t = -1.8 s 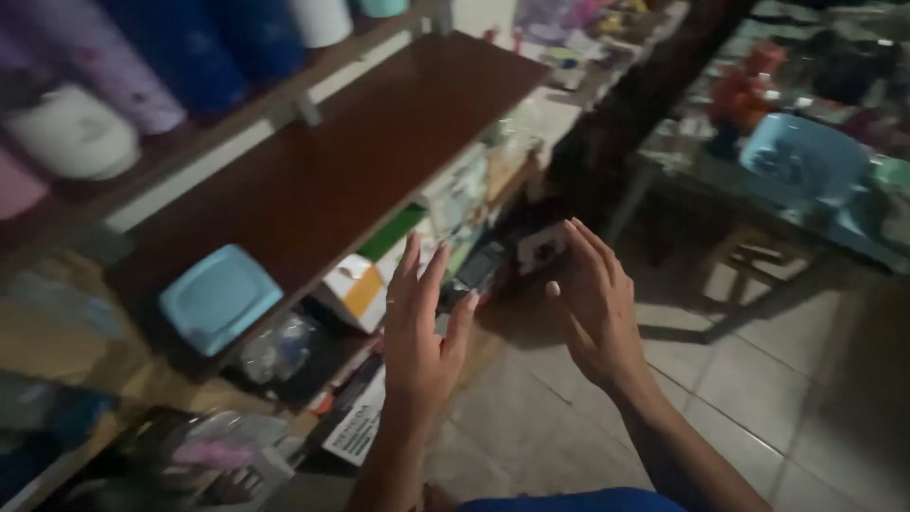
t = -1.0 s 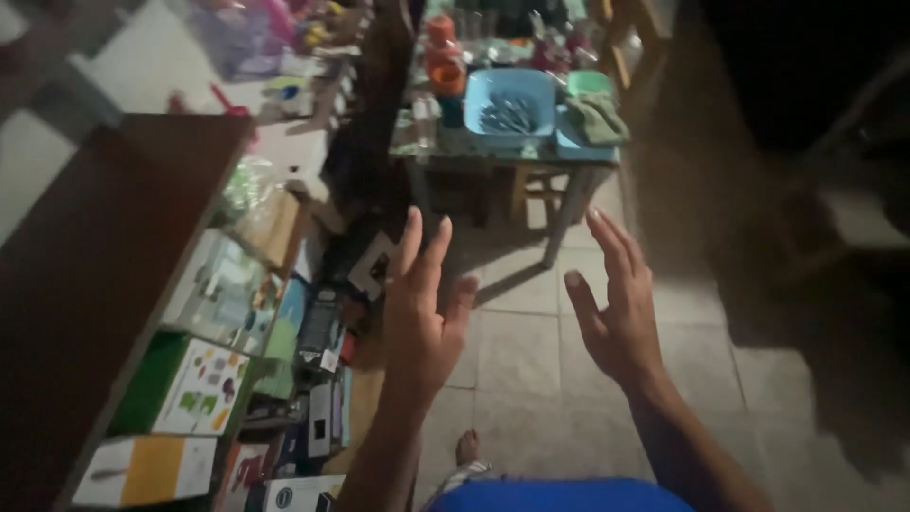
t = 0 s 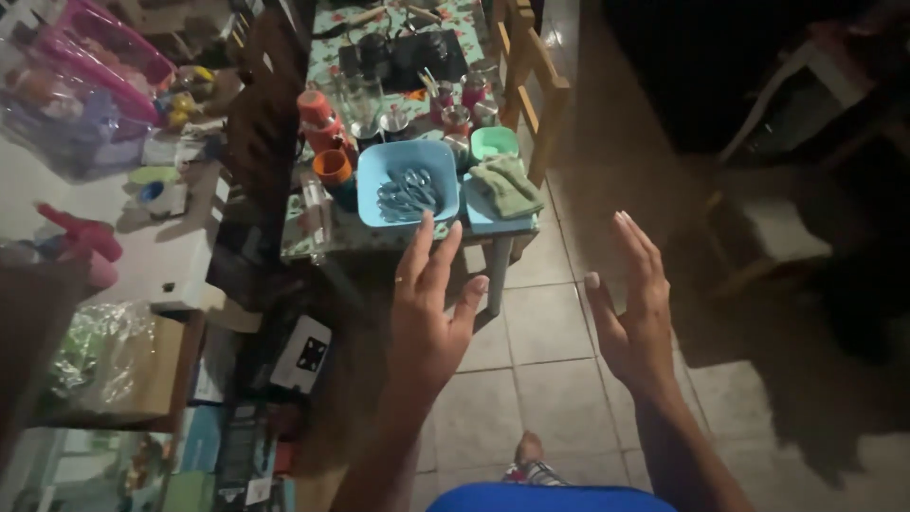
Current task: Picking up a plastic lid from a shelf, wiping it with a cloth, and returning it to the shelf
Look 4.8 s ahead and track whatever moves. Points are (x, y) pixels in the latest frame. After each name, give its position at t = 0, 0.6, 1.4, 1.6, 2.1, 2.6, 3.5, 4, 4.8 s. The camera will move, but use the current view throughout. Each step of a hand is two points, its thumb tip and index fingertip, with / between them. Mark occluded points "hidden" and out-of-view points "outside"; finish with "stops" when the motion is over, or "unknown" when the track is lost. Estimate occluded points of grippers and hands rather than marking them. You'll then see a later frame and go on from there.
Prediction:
green cloth: (506, 186) (506, 186) (506, 186) (506, 186) (500, 176) (520, 165) (576, 57) (517, 80) (583, 60)
light blue square plastic lid: (489, 208) (489, 208) (489, 208) (489, 208) (489, 208) (507, 198) (527, 115) (530, 67) (498, 89)
left hand: (486, 277)/(458, 224) (508, 174)/(489, 139) (499, 165)/(489, 153) (497, 177)/(478, 167) (488, 174)/(476, 174) (508, 167)/(499, 164) (499, 84)/(481, 75) (479, 55)/(517, 48) (475, 62)/(449, 59)
right hand: (591, 279)/(616, 221) (599, 165)/(614, 118) (509, 165)/(518, 136) (496, 181)/(504, 148) (493, 179)/(500, 157) (525, 169)/(525, 139) (592, 69)/(572, 24) (538, 93)/(510, 42) (587, 63)/(573, 32)

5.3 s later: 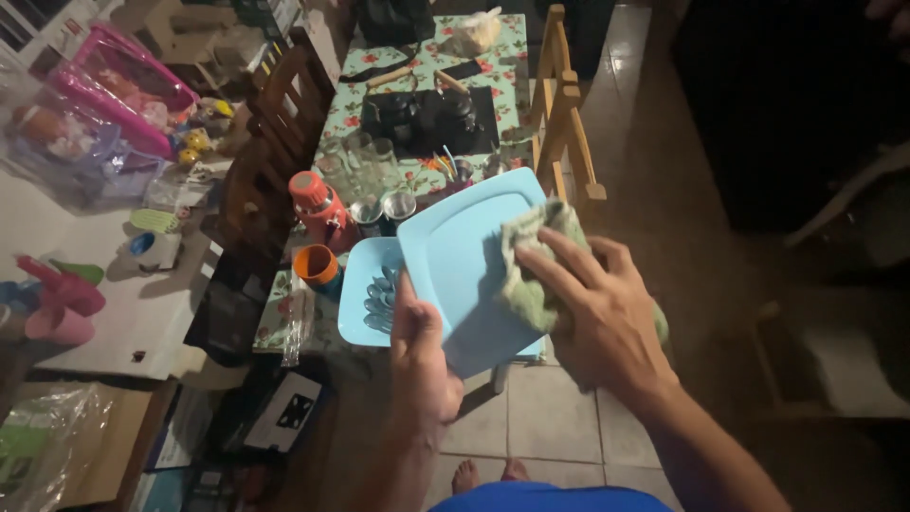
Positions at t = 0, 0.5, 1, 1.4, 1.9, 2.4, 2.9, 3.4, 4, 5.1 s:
green cloth: (547, 267) (612, 279) (493, 253) (509, 329) (571, 287) (492, 220) (565, 263) (626, 268) (504, 320) (465, 264)
light blue square plastic lid: (478, 270) (486, 258) (527, 243) (515, 250) (470, 264) (478, 292) (466, 269) (522, 257) (491, 248) (529, 235)
left hand: (418, 296)/(412, 254) (437, 297)/(420, 237) (471, 293)/(470, 242) (438, 276)/(429, 225) (399, 279)/(428, 254) (420, 287)/(446, 258) (398, 249)/(404, 245) (458, 254)/(445, 250) (414, 267)/(508, 284) (428, 297)/(488, 255)
right hand: (578, 312)/(523, 252) (613, 325)/(619, 233) (483, 324)/(464, 240) (505, 352)/(466, 355) (574, 314)/(546, 302) (519, 256)/(457, 213) (579, 308)/(535, 256) (556, 280)/(576, 249) (497, 373)/(451, 354) (457, 326)/(424, 267)

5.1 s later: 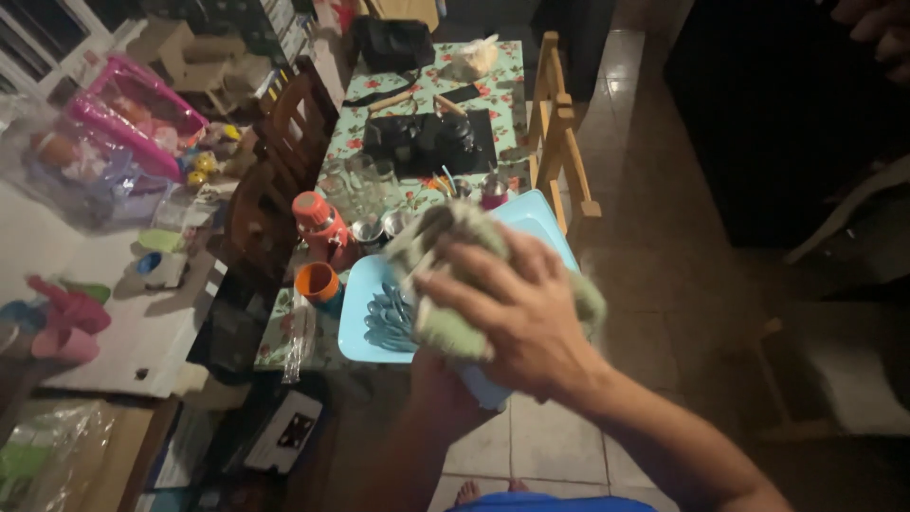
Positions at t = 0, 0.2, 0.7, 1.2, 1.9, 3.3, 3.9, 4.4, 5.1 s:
green cloth: (462, 277) (524, 217) (621, 262) (482, 329) (569, 281) (554, 310) (540, 292) (517, 286) hidden
light blue square plastic lid: (523, 249) (484, 318) (509, 305) (482, 252) (451, 306) (455, 293) (437, 285) (468, 307) (475, 293)
left hand: (425, 308)/(483, 268) (412, 312)/(488, 274) (422, 297)/(438, 266) (489, 323)/(462, 266) (377, 326)/(429, 277) (386, 294)/(409, 266) (375, 290)/(386, 266) (418, 311)/(433, 299) (415, 305)/(422, 282)
right hand: (454, 337)/(421, 279) (533, 283)/(499, 210) (557, 292)/(569, 264) (467, 396)/(456, 307) (587, 320)/(541, 279) (540, 344)/(521, 333) (543, 303)/(535, 272) (510, 303)/(514, 288) (549, 283)/(522, 273)

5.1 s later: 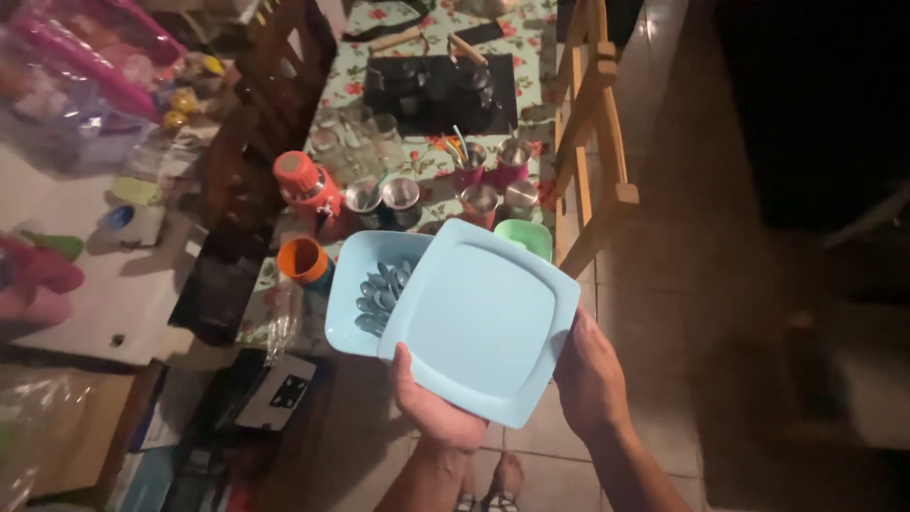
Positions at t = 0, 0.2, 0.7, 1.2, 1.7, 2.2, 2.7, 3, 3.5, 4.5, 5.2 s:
light blue square plastic lid: (481, 321) (481, 343) (496, 411) outside outside outside outside hidden hidden hidden outside
left hand: (401, 343)/(414, 299) (406, 388)/(418, 315) (387, 502)/(361, 410) outside outside outside unknown
right hand: (577, 316)/(542, 293) (564, 378)/(557, 316) (601, 418)/(611, 336) outside/(409, 470) outside outside outside outside unknown

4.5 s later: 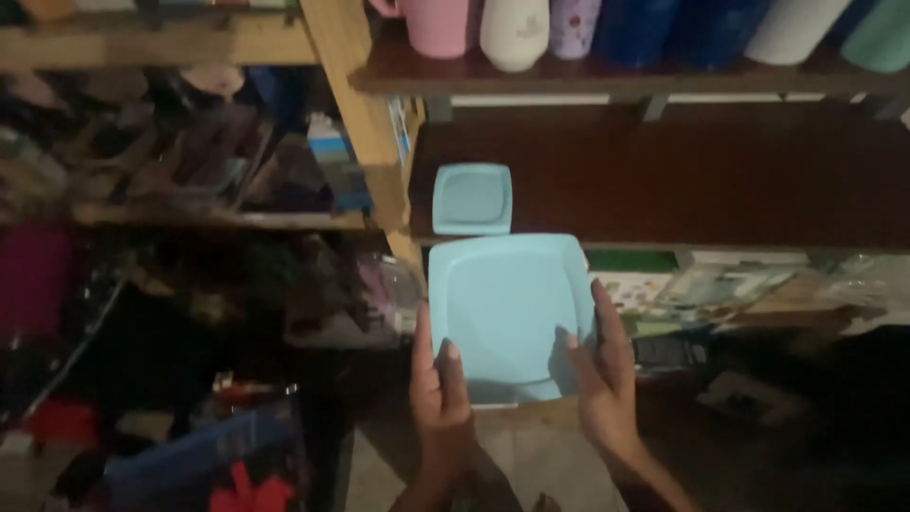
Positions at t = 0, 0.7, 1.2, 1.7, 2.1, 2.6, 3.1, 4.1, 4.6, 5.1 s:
light blue square plastic lid: (509, 317) (479, 215) (478, 195) (475, 190) (477, 186) (478, 189) (478, 189) (478, 189) hidden hidden
left hand: (450, 345)/(424, 303) (440, 224)/(428, 205) (456, 208)/(442, 183) (460, 196)/(447, 180) (465, 192)/(447, 175) (481, 158)/(478, 123) (482, 187)/(478, 141) (806, 372)/(838, 323) outside outside
right hand: (573, 332)/(598, 282) (508, 229)/(531, 198) (506, 204)/(516, 173) (492, 191)/(511, 170) (491, 187)/(506, 173) (505, 172)/(517, 139) (520, 195)/(539, 151) (877, 441)/outside outside outside

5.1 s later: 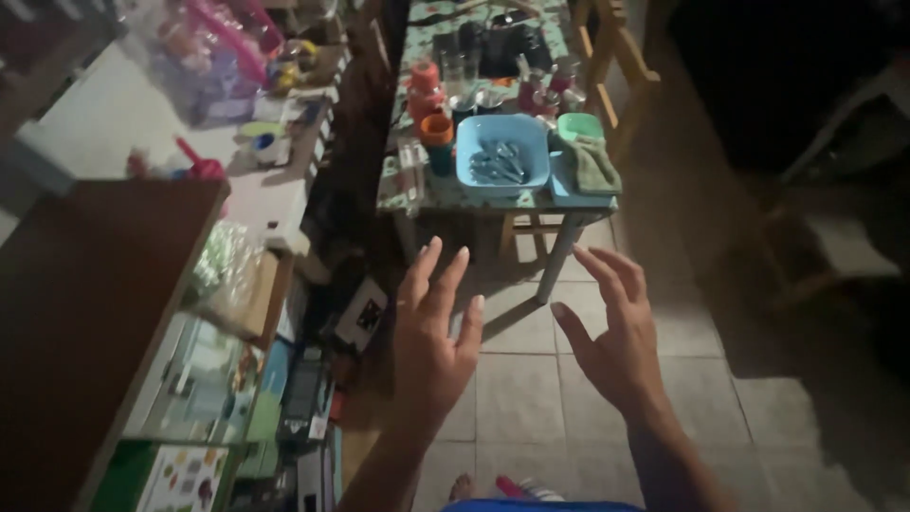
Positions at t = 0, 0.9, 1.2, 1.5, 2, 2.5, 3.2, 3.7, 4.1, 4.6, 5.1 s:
green cloth: (593, 165) (593, 165) (593, 165) (593, 165) (593, 165) (585, 157) (592, 150) (615, 89) (652, 56) (662, 19) (650, 80)
light blue square plastic lid: (572, 179) (572, 179) (572, 179) (572, 179) (572, 179) (572, 179) (573, 175) (606, 140) (608, 127) (636, 62) (619, 50)
left hand: (478, 299)/(466, 253) (645, 134)/(643, 104) (629, 100)/(627, 75) (601, 96)/(598, 76) (586, 138)/(570, 133) (574, 162)/(553, 159) (574, 151)/(558, 148) (604, 113)/(605, 112) (584, 108)/(590, 123) (634, 20)/(646, 33) (593, 31)/(589, 34)
right hand: (556, 305)/(579, 247) (724, 145)/(751, 96) (696, 117)/(715, 73) (663, 95)/(680, 58) (603, 136)/(612, 108) (571, 153)/(577, 133) (593, 149)/(594, 123) (619, 88)/(607, 64) (661, 54)/(644, 26) (669, 23)/outside (675, 74)/(637, 66)

